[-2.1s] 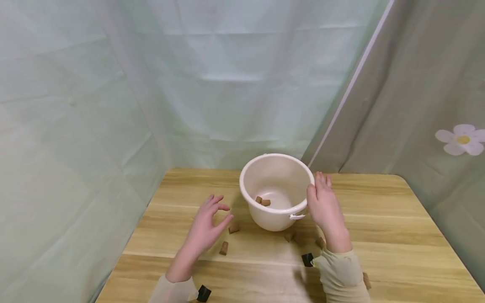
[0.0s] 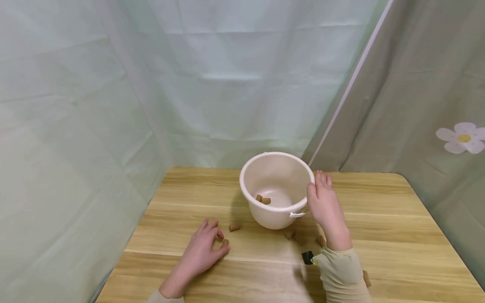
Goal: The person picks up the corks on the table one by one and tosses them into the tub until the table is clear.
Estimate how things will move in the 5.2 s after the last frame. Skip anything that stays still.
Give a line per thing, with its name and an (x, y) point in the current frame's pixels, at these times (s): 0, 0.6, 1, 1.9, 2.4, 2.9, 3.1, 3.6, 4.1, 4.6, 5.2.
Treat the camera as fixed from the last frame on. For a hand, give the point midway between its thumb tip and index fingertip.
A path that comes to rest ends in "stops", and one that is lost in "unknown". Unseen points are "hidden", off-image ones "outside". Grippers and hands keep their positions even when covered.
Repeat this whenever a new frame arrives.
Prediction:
brown cork: (225, 244) (226, 244) (227, 245) (225, 245) (224, 245) (224, 244) (223, 243) (222, 235) (224, 224) (229, 214) (232, 211)
left hand: (218, 246) (216, 249) (216, 252) (215, 253) (214, 253) (214, 252) (213, 250) (213, 243) (217, 231) (222, 219) (226, 218)

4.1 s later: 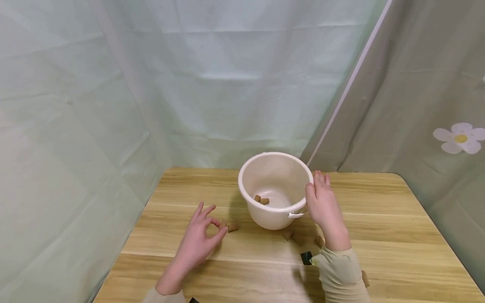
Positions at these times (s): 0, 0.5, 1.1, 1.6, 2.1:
brown cork: (223, 225) (228, 214) (231, 212) (247, 191) hidden
left hand: (215, 232) (220, 220) (224, 218) (240, 197) unknown

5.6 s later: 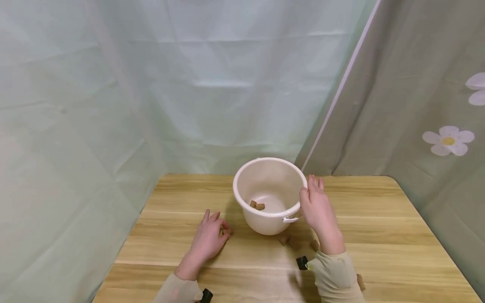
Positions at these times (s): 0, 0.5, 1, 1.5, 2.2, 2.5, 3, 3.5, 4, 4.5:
brown cork: (227, 231) (226, 233) (226, 234) (226, 234) (226, 234) (226, 234) (226, 235) (221, 226) (226, 196) (252, 185)
left hand: (220, 233) (219, 237) (218, 238) (218, 238) (218, 238) (219, 238) (218, 239) (214, 229) (220, 199) (244, 190)

